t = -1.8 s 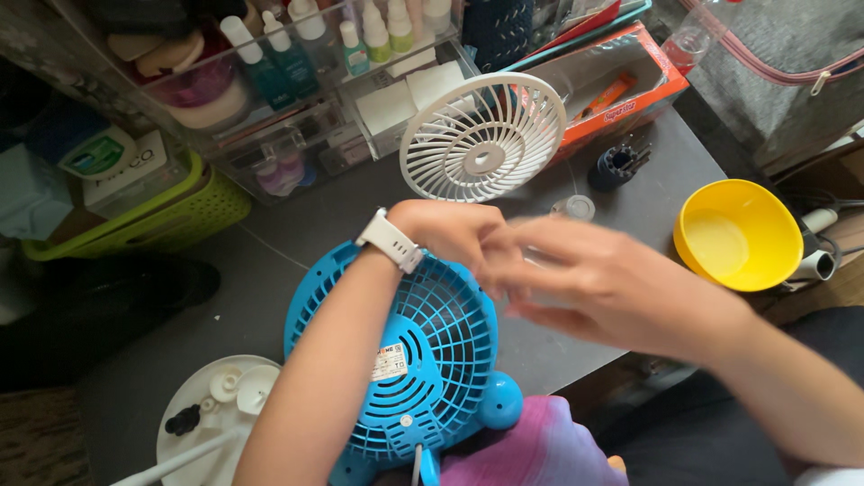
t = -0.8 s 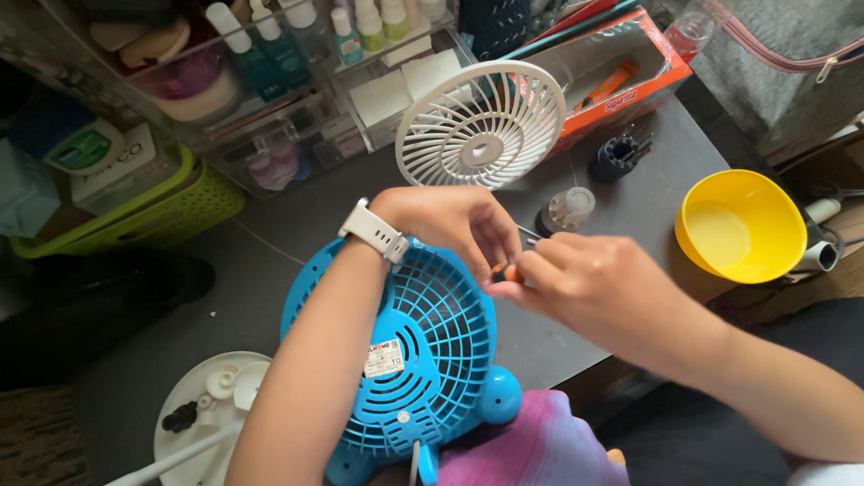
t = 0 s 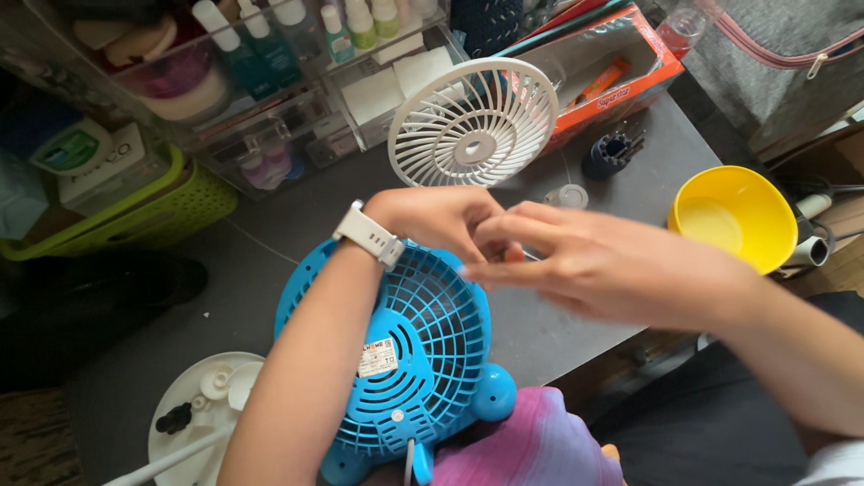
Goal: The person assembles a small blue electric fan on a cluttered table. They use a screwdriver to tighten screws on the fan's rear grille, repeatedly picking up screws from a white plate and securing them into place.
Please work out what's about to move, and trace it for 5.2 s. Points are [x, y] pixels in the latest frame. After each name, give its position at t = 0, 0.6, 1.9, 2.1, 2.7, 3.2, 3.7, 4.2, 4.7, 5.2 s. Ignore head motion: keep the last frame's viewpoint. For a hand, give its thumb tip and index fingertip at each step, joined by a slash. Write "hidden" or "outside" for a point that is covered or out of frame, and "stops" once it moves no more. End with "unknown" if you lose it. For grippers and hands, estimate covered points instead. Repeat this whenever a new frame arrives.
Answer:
orange and dark green screwdriver: [502, 254] [497, 259] [489, 263] [487, 269] [484, 251] [494, 257] [486, 266] [484, 261] [481, 243] [479, 239]
left hand: [482, 281]/[501, 267] [478, 282]/[514, 276] [483, 301]/[513, 272] [473, 293]/[511, 275] [479, 297]/[509, 265] [476, 296]/[500, 264] [480, 286]/[493, 273] [474, 294]/[498, 267] [482, 298]/[509, 269] [478, 292]/[508, 260]
right hand: [535, 292]/[479, 266] [556, 299]/[499, 277] [537, 296]/[512, 271] [553, 298]/[496, 269] [526, 289]/[491, 262] [504, 293]/[497, 258] [542, 296]/[496, 281] [536, 300]/[485, 281] [540, 290]/[506, 265] [502, 284]/[500, 253]

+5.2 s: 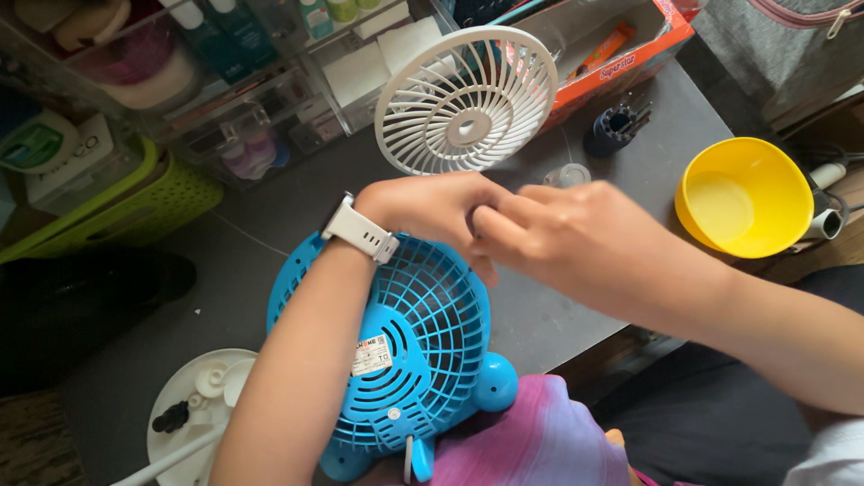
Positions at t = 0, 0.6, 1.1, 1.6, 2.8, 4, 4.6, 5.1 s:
orange and dark green screwdriver: [477, 223] [480, 223] [493, 233] [605, 229] [502, 238] hidden hidden [566, 240]
left hand: [476, 278]/[507, 244] [481, 275]/[502, 242] [480, 267]/[514, 231] [467, 225]/[503, 206] [448, 252]/[465, 247] [458, 286]/[464, 266] [477, 289]/[485, 261] [467, 274]/[475, 258]
right hand: [502, 272]/[499, 238] [499, 256]/[504, 232] [487, 269]/[497, 236] [653, 235]/[644, 200] [508, 257]/[495, 211] [506, 307]/[458, 284] [521, 305]/[509, 289] [593, 255]/[601, 220]

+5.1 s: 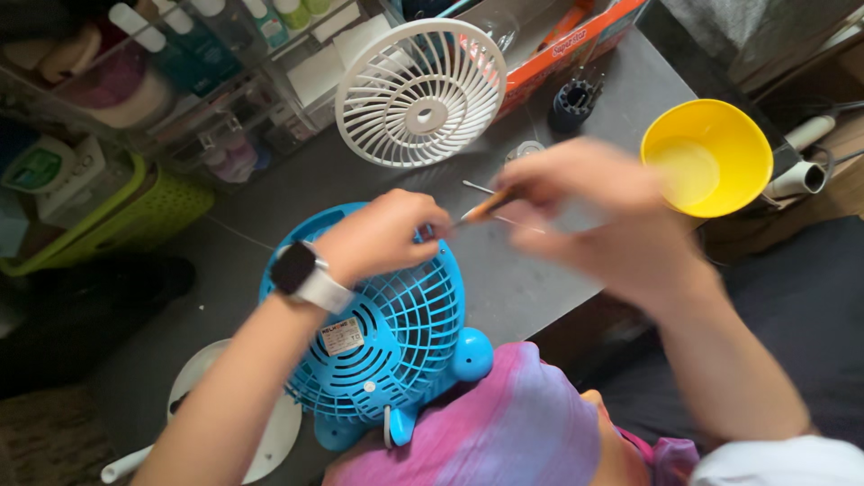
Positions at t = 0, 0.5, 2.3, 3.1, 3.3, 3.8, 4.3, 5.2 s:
small blue electric fan: [362, 319] [357, 307] [357, 307] [357, 307] [357, 307] [350, 309] [340, 321] [329, 331]
orange and dark green screwdriver: [493, 203] [688, 259] hidden [506, 223] [430, 303] [189, 405] [197, 406] [222, 402]
left hand: [433, 249]/[441, 234] [465, 247]/[464, 251] [221, 459]/[204, 430] [253, 278]/[255, 292] [235, 362]/[232, 346] [278, 392]/[259, 375] [268, 387]/[255, 375] [273, 382]/[266, 368]
right hand: [520, 215]/[519, 180] [721, 259]/[729, 246] unknown

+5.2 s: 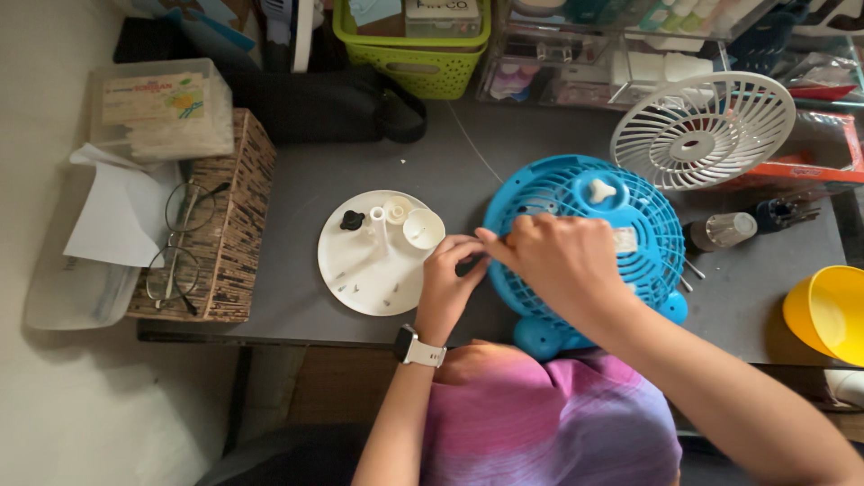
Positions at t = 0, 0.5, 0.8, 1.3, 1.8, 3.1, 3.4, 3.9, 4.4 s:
orange and dark green screwdriver: [505, 240] [524, 242] [512, 251] hidden hidden hidden hidden hidden [506, 244]
left hand: [490, 260]/[488, 246] [500, 265]/[489, 240] [501, 264]/[491, 238] [504, 270]/[499, 227] [510, 254]/[501, 238] [508, 257]/[505, 238] [506, 259]/[504, 236] [512, 257]/[499, 236] [504, 260]/[502, 235]
right hand: [485, 240]/[533, 248] [521, 257]/[530, 239] [517, 267]/[515, 249] [557, 258]/[518, 241] [520, 256]/[516, 236] [518, 263]/[500, 242] [534, 264]/[500, 246] [522, 249]/[510, 237] [512, 264]/[508, 241]

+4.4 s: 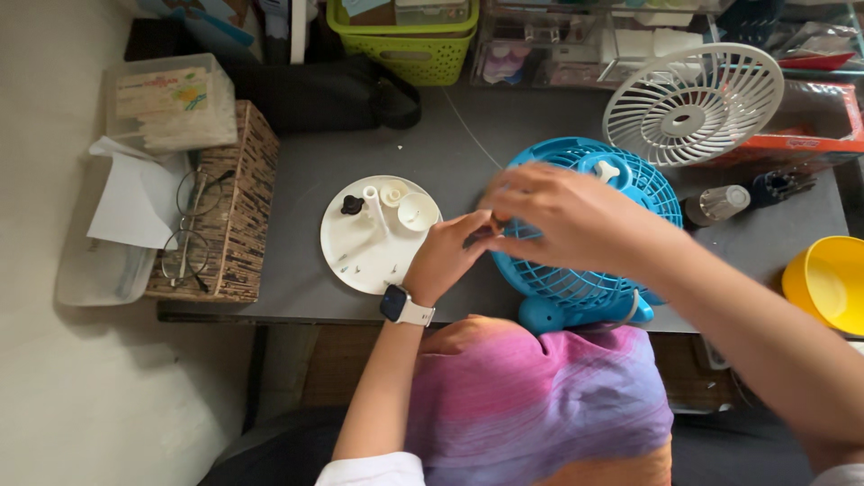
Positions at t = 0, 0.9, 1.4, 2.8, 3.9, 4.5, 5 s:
orange and dark green screwdriver: [498, 221] hidden hidden [511, 208] [509, 214] [639, 164] [710, 183]
left hand: [501, 240]/[498, 215] [509, 236]/[500, 213] [500, 233]/[496, 211] [502, 233]/[501, 209] [510, 229]/[505, 204] [488, 242]/[494, 237] [489, 234]/[488, 237]
right hand: [504, 240]/[500, 218] [508, 229]/[509, 212] [511, 239]/[486, 222] [502, 233]/[503, 210] [508, 233]/[502, 213] [643, 159]/[643, 131] [730, 178]/[740, 150]

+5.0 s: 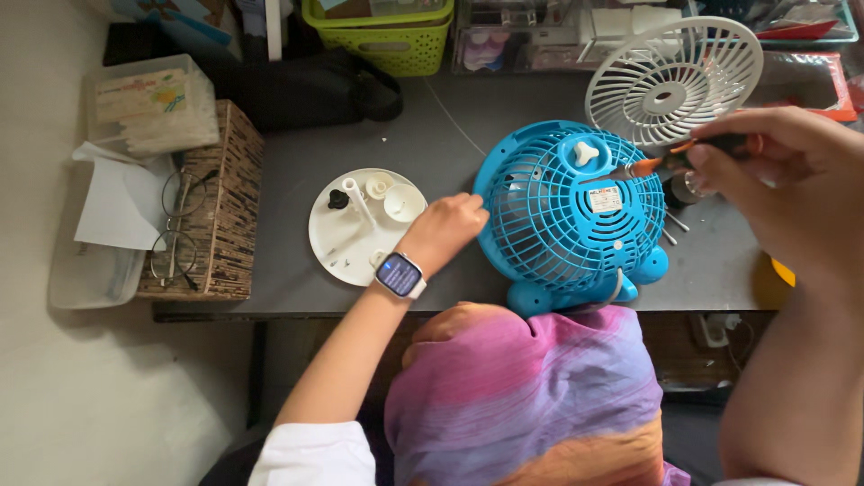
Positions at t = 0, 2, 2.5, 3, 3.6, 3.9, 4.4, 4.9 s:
small blue electric fan: [571, 215] [571, 215] [571, 215] [571, 215] [555, 202] [545, 207] [565, 215] [562, 215]
orange and dark green screwdriver: [675, 158] hidden [711, 204] [845, 242] [669, 256] [675, 200] [705, 174] [546, 230]
small metal screw: hidden [350, 274] [351, 273] [363, 262] stops
left hand: [471, 222]/[470, 226] [357, 276]/[353, 269] [358, 274]/[349, 270] [485, 172]/[475, 157] [467, 182]/[452, 174] [469, 227]/[458, 206] [491, 259]/[467, 240] [492, 278]/[488, 256]

